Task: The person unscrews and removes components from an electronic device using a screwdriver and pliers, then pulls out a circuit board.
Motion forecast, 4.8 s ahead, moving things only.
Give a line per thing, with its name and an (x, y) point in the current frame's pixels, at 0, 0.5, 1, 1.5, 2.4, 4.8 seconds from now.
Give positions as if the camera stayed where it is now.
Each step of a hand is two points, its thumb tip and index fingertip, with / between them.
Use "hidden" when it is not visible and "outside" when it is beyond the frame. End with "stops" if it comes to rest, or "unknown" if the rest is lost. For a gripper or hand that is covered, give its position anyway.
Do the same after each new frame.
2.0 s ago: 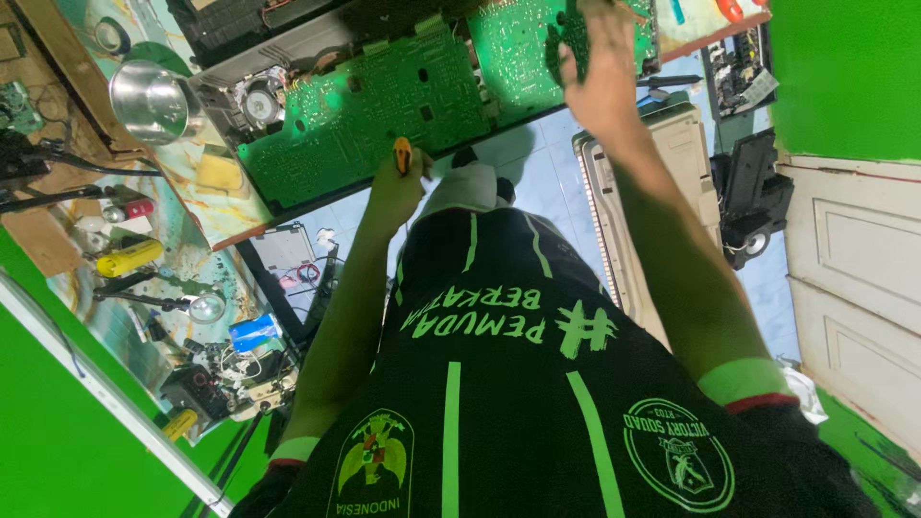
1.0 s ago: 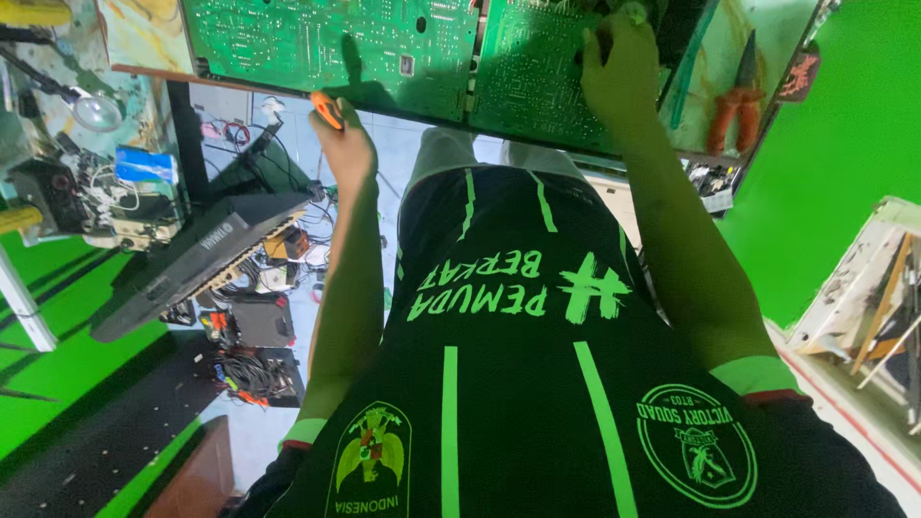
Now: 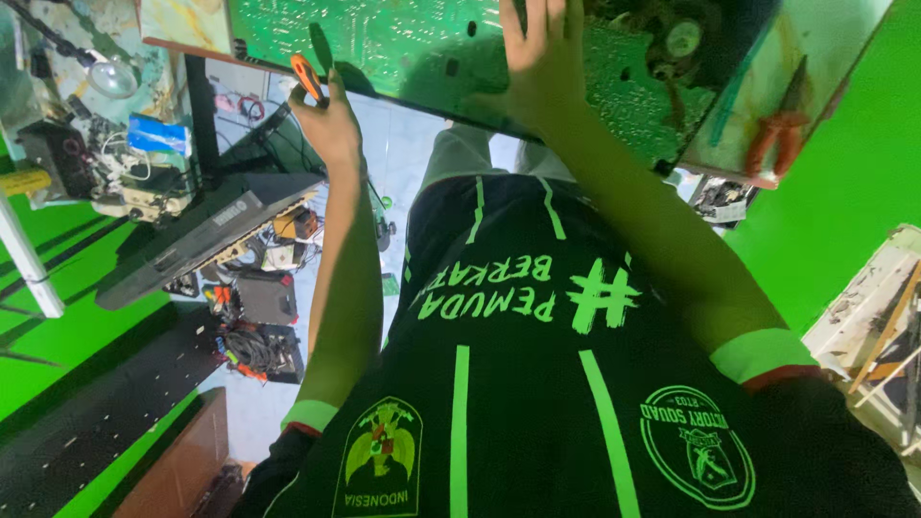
orange-handled screwdriver: (308, 81) (272, 71) (251, 57) (289, 50) (268, 37) (663, 146)
small green and tan circuit board: (622, 98) (622, 98) (622, 98) (618, 101) (608, 126) (562, 112)
left hand: (332, 56)/(297, 67) (296, 48)/(280, 58) (282, 46)/(286, 72) (320, 41)/(321, 72) (304, 28)/(304, 64) (668, 147)/(689, 119)
right hand: (465, 98)/outside (468, 132)/(480, 63) (491, 126)/(492, 89) (497, 109)/(503, 87) (522, 140)/(534, 102) (679, 157)/(693, 157)

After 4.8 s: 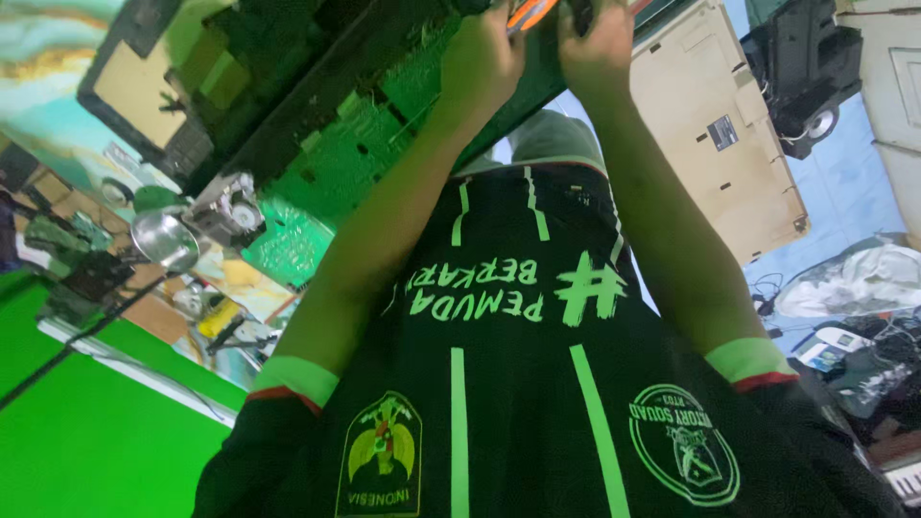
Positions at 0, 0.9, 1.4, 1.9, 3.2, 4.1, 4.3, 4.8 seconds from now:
orange-handled screwdriver: (530, 13) outside outside outside (359, 211) (337, 218) stops
large green and tan circuit board: (328, 180) (328, 180) (328, 180) (328, 180) (328, 180) (313, 199) (312, 194) (315, 188)
small green and tan circuit board: (446, 86) (462, 66) (506, 68) (485, 63) (495, 84) (462, 89) (473, 72) (481, 61)
left hand: (533, 9)/outside outside unknown
right hand: outside outside (578, 11)/outside (556, 10)/outside (461, 138)/(455, 129) (410, 155)/(409, 138) (463, 107)/(459, 102) (499, 76)/(498, 67)

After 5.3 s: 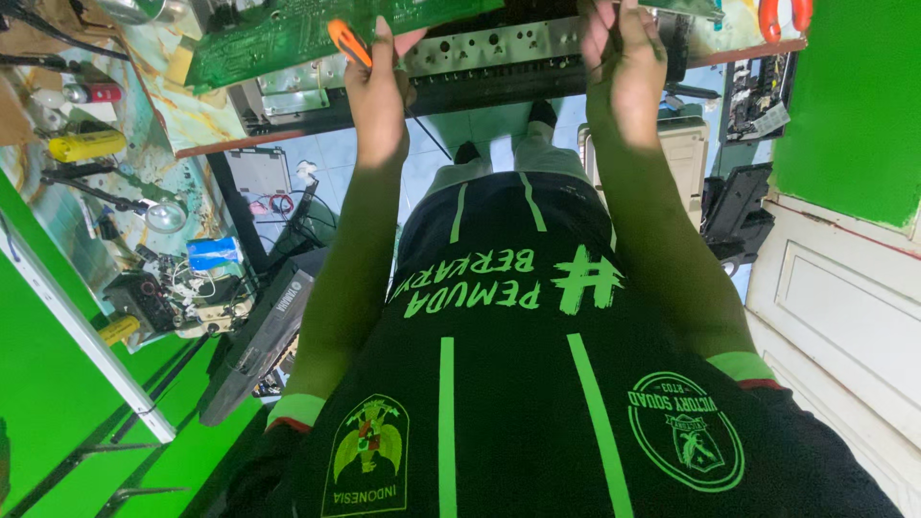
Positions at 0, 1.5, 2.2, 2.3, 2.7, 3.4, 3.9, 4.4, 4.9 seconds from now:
orange-handled screwdriver: (353, 46) outside outside outside outside outside outside (489, 139) (526, 218)
large green and tan circuit board: (338, 26) outside outside outside outside outside outside outside hidden
small green and tan circuit board: (655, 6) outside outside outside outside outside outside hidden hidden
left hand: (381, 32)/(388, 67) outside outside outside outside outside outside (429, 158)/(425, 143) (443, 230)/(442, 219)
right hand: (632, 8)/(623, 7) outside outside outside outside outside outside (533, 121)/(524, 120) (548, 210)/(554, 191)

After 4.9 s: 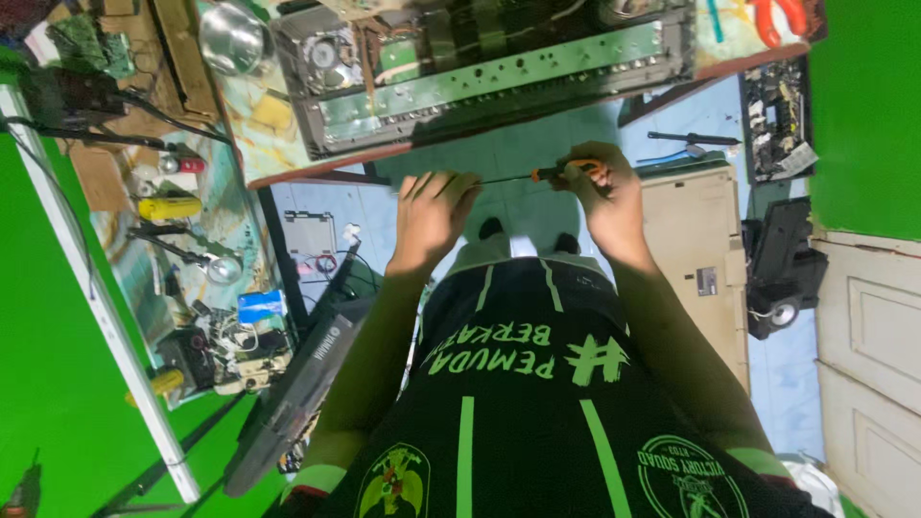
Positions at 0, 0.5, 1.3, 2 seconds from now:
orange-handled screwdriver: (554, 173) (640, 214) (677, 218) (653, 197)
left hand: (476, 187)/(474, 177) (565, 227)/(566, 220) (611, 246)/(605, 242) (594, 219)/(588, 214)
right hand: (574, 166)/(578, 149) (645, 219)/(648, 196) (698, 200)/(691, 193) (671, 177)/(659, 182)

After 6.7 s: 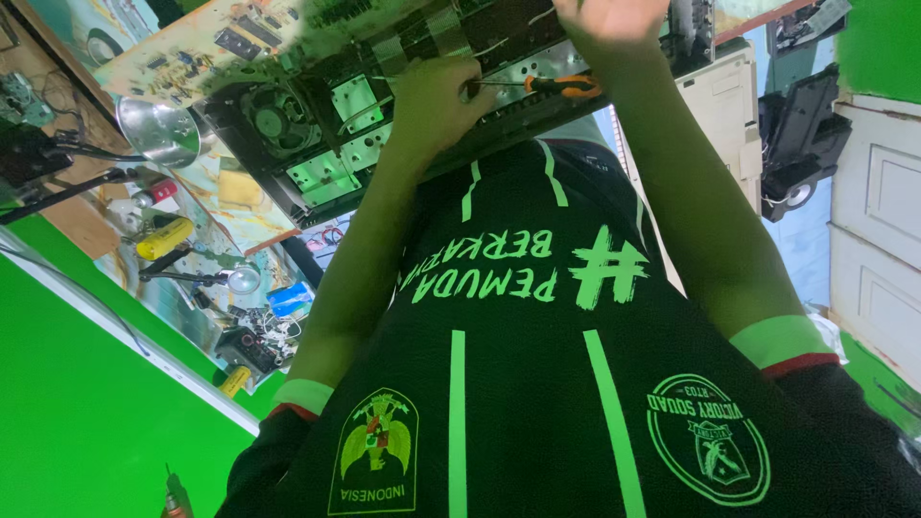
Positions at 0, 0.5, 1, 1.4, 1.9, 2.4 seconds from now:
orange-handled screwdriver: (547, 85) (529, 84) outside outside outside outside
large green and tan circuit board: (266, 36) (266, 36) (315, 19) (302, 19) (345, 13) outside
left hand: (496, 93)/(472, 92) (480, 83)/(456, 92) outside outside outside outside

